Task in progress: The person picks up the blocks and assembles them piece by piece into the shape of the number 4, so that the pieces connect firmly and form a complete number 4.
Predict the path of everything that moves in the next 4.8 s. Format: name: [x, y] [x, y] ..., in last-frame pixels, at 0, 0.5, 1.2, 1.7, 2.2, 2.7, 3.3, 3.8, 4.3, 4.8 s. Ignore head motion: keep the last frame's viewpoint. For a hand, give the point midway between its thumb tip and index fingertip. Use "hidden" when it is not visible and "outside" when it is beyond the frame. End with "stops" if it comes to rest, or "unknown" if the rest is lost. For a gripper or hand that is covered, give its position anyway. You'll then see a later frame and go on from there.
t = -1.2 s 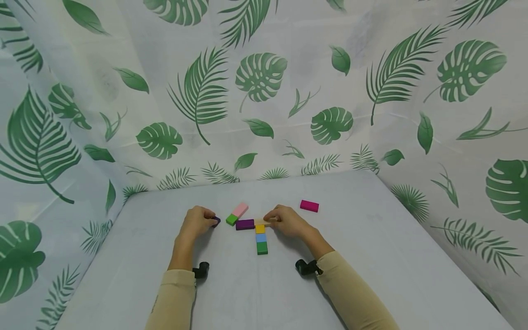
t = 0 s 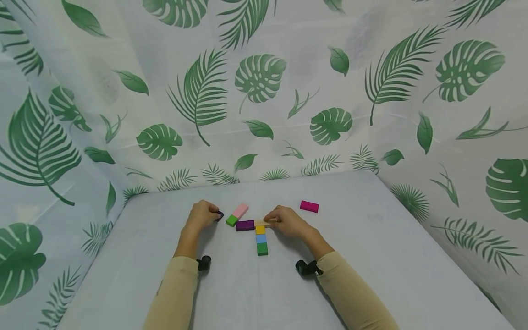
small dark purple block: [219, 215] [220, 216] [222, 214] [223, 212] [225, 212] [227, 210] [228, 209] [231, 208] stops
left hand: [228, 213] [229, 212] [231, 210] [233, 209] [234, 208] [236, 206] [238, 205] [240, 204] stops

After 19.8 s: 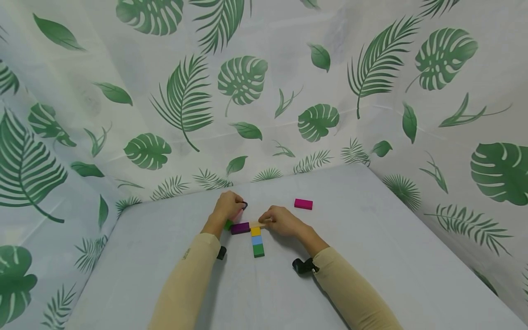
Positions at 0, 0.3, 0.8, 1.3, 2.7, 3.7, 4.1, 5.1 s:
left hand: [254, 203] [253, 202] [253, 202] [248, 195] [251, 224] stops
right hand: [271, 223] [271, 224] [271, 223] [271, 223] [270, 222] [270, 223] [274, 215] [278, 210]

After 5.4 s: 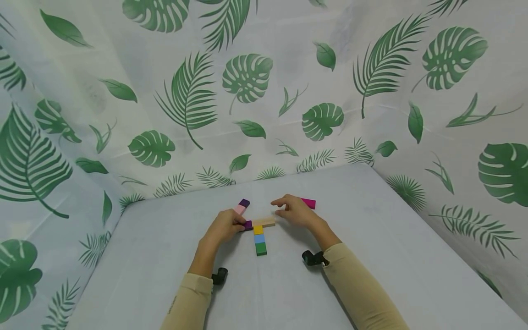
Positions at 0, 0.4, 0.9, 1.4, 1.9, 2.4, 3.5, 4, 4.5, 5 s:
magenta rectangular block: [308, 204] [308, 204] [308, 204] [308, 204] [308, 204] [303, 202] [300, 205] [299, 206] [298, 209] [296, 210]
right hand: [282, 208] [285, 206] [291, 200] [297, 198] [302, 198] [306, 200] [304, 203] [303, 204] stops

